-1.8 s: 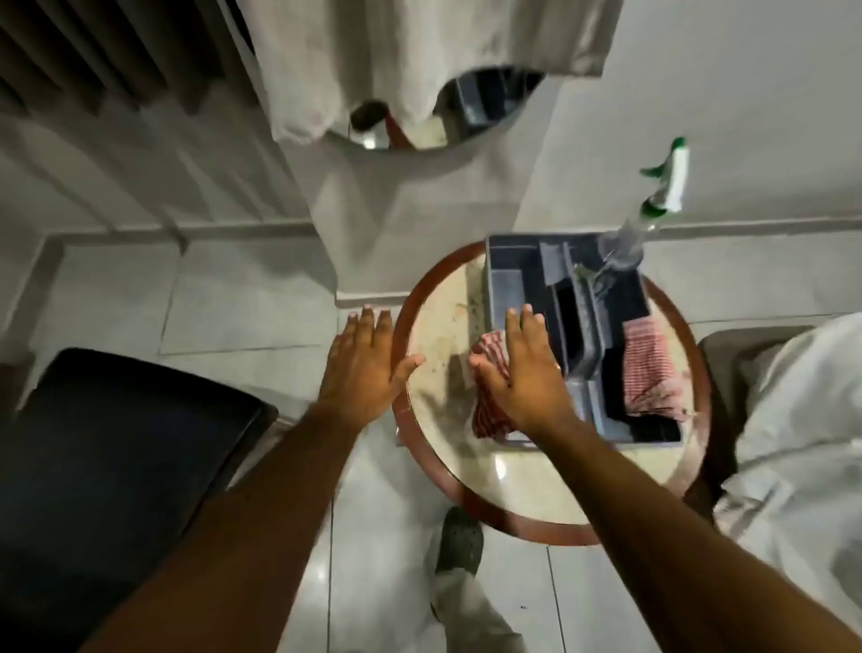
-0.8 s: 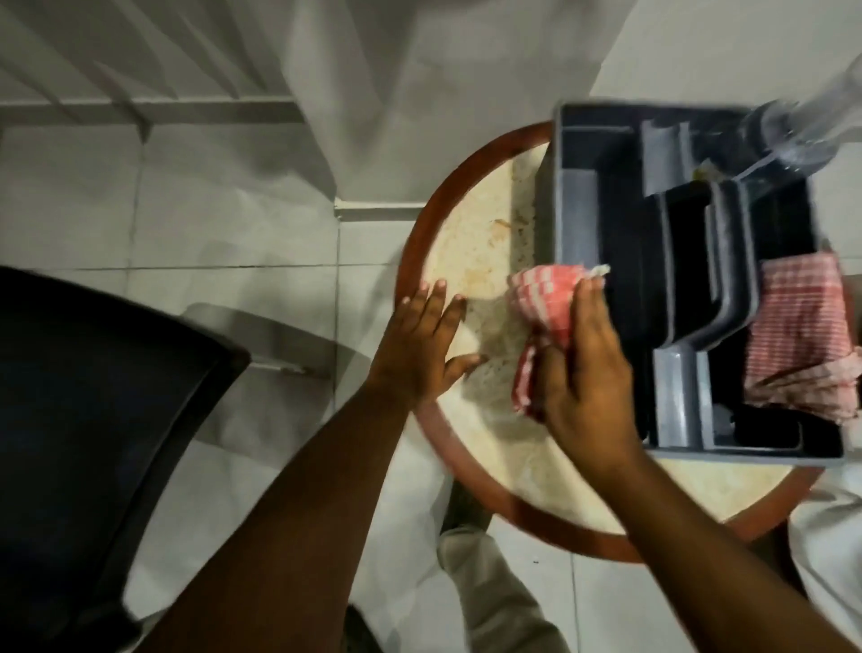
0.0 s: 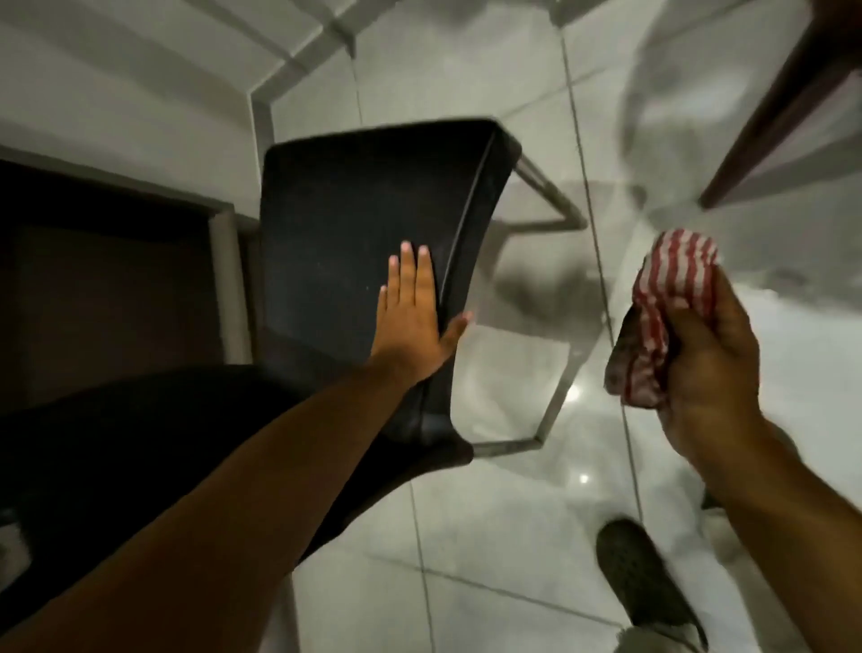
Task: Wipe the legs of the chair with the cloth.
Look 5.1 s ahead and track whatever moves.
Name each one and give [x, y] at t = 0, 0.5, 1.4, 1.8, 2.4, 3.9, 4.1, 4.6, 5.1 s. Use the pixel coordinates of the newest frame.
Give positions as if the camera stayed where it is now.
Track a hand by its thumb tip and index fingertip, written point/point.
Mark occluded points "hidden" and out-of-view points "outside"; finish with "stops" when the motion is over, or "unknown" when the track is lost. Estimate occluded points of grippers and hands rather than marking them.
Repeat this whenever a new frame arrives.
red and white striped cloth: [663, 307] [559, 411] [520, 433] [479, 427] [527, 432] [502, 429] [481, 426] [524, 427] [501, 425]
left hand: [470, 313]/[419, 252] [462, 313]/[414, 263] [462, 312]/[412, 262] [465, 313]/[422, 265] [462, 311]/[420, 259] [463, 311]/[420, 260] [463, 312]/[420, 260] [459, 306]/[392, 262] [463, 309]/[418, 261]
right hand: [671, 299]/[689, 257] [559, 413]/[574, 389] [527, 424]/[523, 431] [489, 424]/[489, 418] [533, 424]/[533, 420] [507, 418]/[515, 419] [491, 426]/[491, 420] [529, 423]/[524, 423] [495, 434]/[497, 425]

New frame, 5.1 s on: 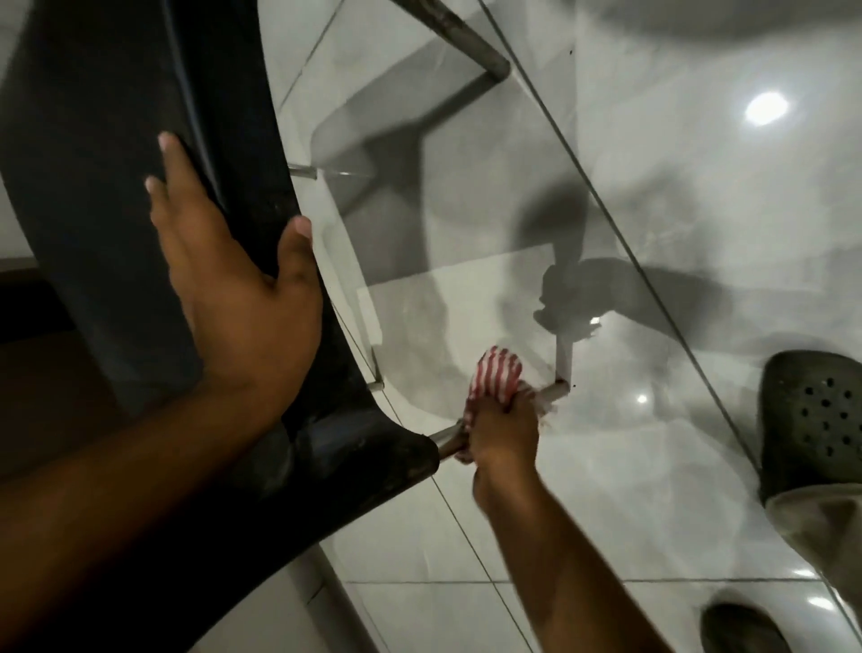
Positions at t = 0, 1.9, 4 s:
red and white striped cloth: [492, 386] [527, 377] outside
left hand: [294, 214]/[161, 153] [292, 215]/[179, 169] outside
right hand: [483, 403]/[481, 389] [517, 372]/[514, 381] outside

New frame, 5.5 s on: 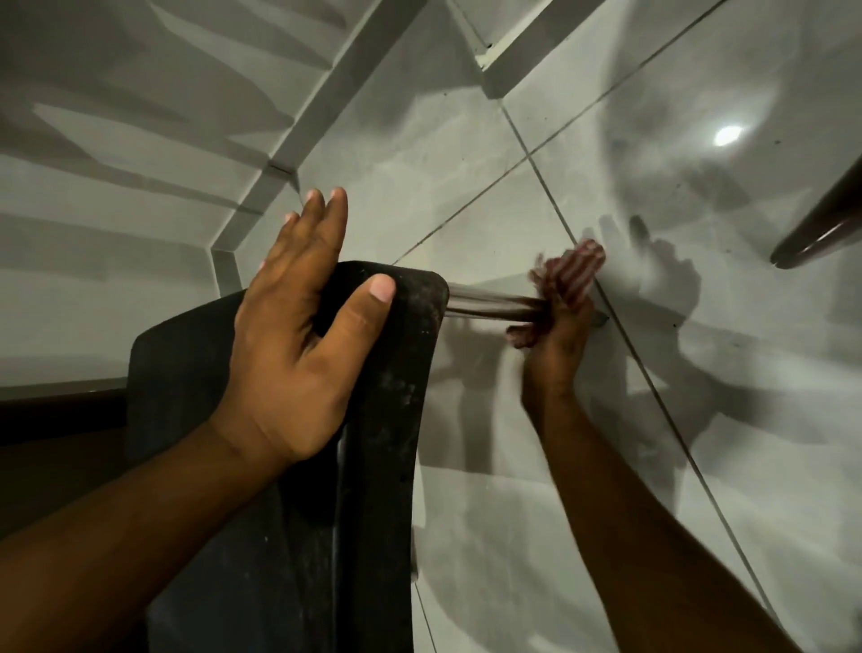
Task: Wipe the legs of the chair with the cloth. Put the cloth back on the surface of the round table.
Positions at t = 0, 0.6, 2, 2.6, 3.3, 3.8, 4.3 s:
red and white striped cloth: [563, 280] [513, 336] [488, 244] [546, 279] [537, 257] hidden hidden
left hand: [369, 277]/[328, 187] [364, 276]/[329, 194] [373, 277]/[337, 195] [365, 277]/[333, 197] [342, 266]/[319, 199] unknown
right hand: [547, 287]/[549, 272] [502, 284]/[503, 338] [460, 289]/[506, 238] [548, 296]/[549, 276] [579, 223]/[505, 222] unknown

